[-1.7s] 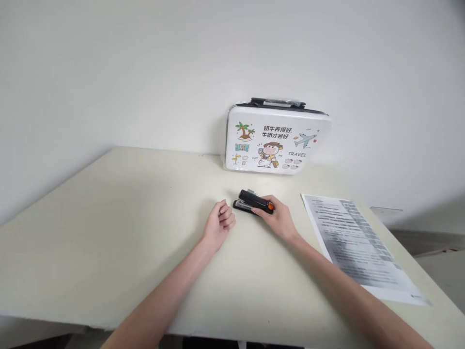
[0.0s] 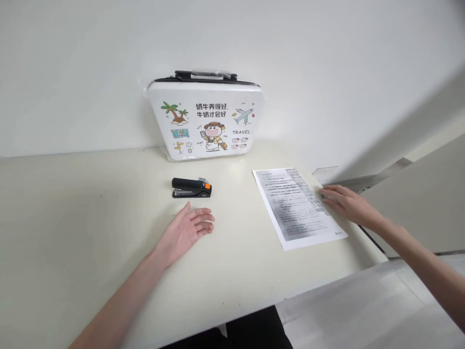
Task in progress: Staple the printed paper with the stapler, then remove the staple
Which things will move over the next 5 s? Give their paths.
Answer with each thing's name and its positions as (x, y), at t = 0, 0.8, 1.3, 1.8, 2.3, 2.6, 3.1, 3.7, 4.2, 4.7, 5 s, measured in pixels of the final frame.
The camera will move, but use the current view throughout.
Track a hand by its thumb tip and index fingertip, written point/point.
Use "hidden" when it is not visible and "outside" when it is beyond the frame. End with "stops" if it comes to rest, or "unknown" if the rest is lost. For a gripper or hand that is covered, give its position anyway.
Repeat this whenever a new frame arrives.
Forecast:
printed paper: (294, 205) (294, 205) (294, 205) (294, 205) (294, 205) (294, 205) (294, 205) (294, 205) (294, 205) (292, 208) (284, 230)
left hand: (194, 203)/(209, 213) (195, 206)/(206, 216) (191, 202)/(203, 211) (197, 207)/(203, 210) (197, 209)/(203, 210) (196, 209)/(186, 225) (196, 212)/(186, 224) (196, 212)/(190, 220) (197, 213)/(192, 219) (199, 215)/(193, 223) (199, 216)/(194, 224)
right hand: (326, 200)/(320, 194) (235, 198)/(234, 198) (222, 209)/(217, 195) (219, 211)/(219, 192) (217, 214)/(219, 193) (217, 215)/(218, 193) (217, 215)/(219, 194) (217, 215)/(219, 194) (220, 214)/(220, 196) (283, 202)/(280, 185) (280, 221)/(275, 201)

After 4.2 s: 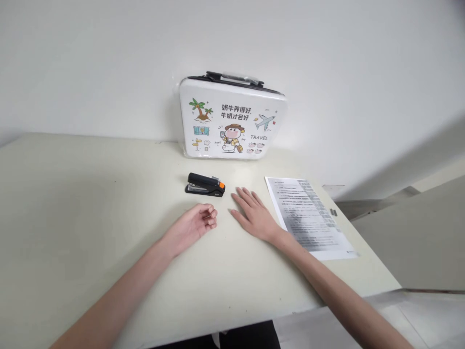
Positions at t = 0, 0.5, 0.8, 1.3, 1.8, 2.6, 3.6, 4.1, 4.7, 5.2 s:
black stapler with orange button: (205, 185) (205, 185) (205, 185) (205, 185) (205, 185) (205, 185) (205, 185) (205, 185) (205, 190) (255, 192)
printed paper: (306, 214) (305, 218) (294, 239) (252, 285) (185, 287) (184, 276) (188, 264) stops
left hand: (213, 207)/(207, 212) (215, 210)/(208, 217) (215, 210)/(209, 217) (211, 209)/(208, 220) (195, 215)/(194, 219) (156, 206)/(159, 206) (148, 197)/(149, 198) (144, 201)/(147, 200) (147, 205)/(151, 202) (148, 205)/(152, 203)
right hand: (232, 213)/(232, 195) (295, 210)/(293, 193) (291, 229)/(288, 207) (243, 271)/(242, 237) (184, 267)/(190, 236) (189, 249)/(188, 231) (244, 200)/(242, 203) (239, 202)/(238, 199) (205, 193)/(207, 185) (258, 195)/(260, 188)

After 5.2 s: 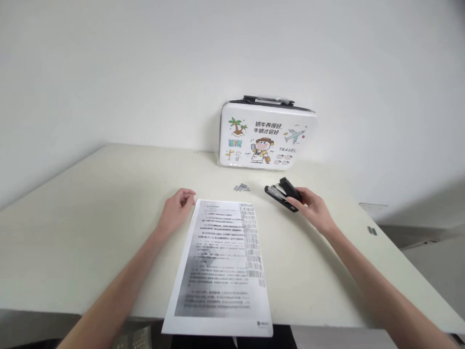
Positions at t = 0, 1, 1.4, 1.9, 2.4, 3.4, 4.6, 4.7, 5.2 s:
black stapler with orange button: (284, 196) (304, 216) stops
left hand: (194, 197)/(195, 197) (262, 237)/(262, 208) (287, 222)/(286, 212) (281, 223)/(283, 215) (289, 223)/(286, 219) (270, 210)/(267, 200) (253, 185)/(252, 188) (254, 184)/(253, 187) (276, 207)/(278, 203)
right hand: (289, 198)/(289, 192) (314, 215)/(306, 211) (325, 207)/(313, 205) (323, 206)/(312, 204) (320, 206)/(307, 208) (318, 208)/(308, 219) stops

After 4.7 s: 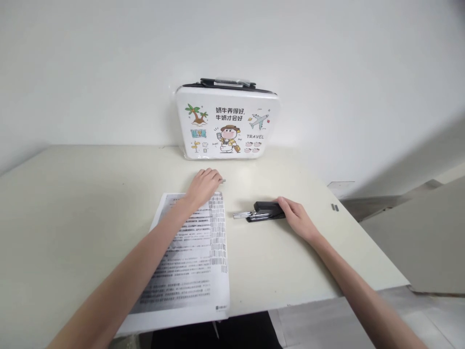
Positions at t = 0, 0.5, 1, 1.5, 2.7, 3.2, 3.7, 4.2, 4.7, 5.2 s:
long silver strip of staples: hidden (238, 198) (239, 211) (242, 216) stops
left hand: (221, 181)/(221, 183) (238, 203)/(241, 198) (242, 213)/(242, 212) stops

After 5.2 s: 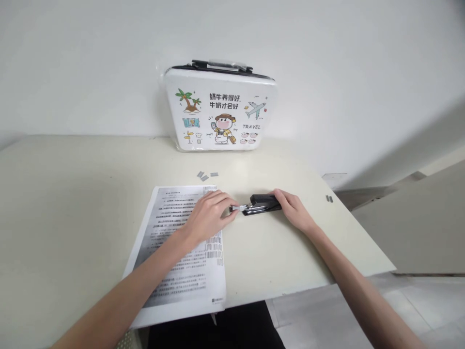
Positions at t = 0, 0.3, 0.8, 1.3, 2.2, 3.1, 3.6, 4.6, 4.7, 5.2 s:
black stapler with orange button: (263, 204) (263, 203) (263, 203) (263, 204) (263, 204) (263, 204) (263, 204) (262, 209) (260, 211) (256, 214)
left hand: (235, 209)/(238, 208) (238, 208)/(238, 209) (237, 208)/(239, 209) (238, 209)/(238, 210) (240, 212)/(237, 211) (240, 211)/(240, 207) (239, 211)/(239, 208) (238, 224)/(239, 222) (243, 226)/(242, 222) (249, 224)/(247, 211)
right hand: (275, 191)/(271, 204) (275, 190)/(270, 203) (275, 190)/(270, 204) (275, 191)/(270, 203) (275, 191)/(269, 203) (275, 191)/(271, 205) (276, 191)/(270, 203) (274, 193)/(265, 201) (273, 195)/(263, 202) (271, 198)/(262, 207)

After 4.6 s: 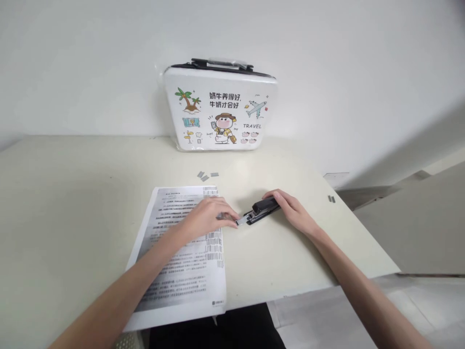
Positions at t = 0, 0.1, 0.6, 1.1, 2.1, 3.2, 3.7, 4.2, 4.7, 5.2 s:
black stapler with orange button: (263, 209) (261, 211) (258, 215) (258, 215) (263, 248) (251, 254) (249, 253) (248, 254) stops
printed paper: (179, 251) (179, 251) (179, 251) (180, 251) (200, 254) (207, 256) stops
left hand: (239, 224)/(240, 222) (244, 227)/(243, 222) (250, 224)/(248, 211) (215, 237)/(219, 228) (227, 306)/(250, 287) (257, 270)/(250, 223) (259, 267)/(248, 224) (259, 267)/(248, 225) (259, 265)/(247, 225) (257, 264)/(246, 224)
right hand: (275, 193)/(266, 201) (275, 195)/(265, 202) (273, 198)/(263, 207) (271, 200)/(264, 209) (273, 228)/(268, 242) (241, 232)/(231, 223) (240, 234)/(232, 221) stops

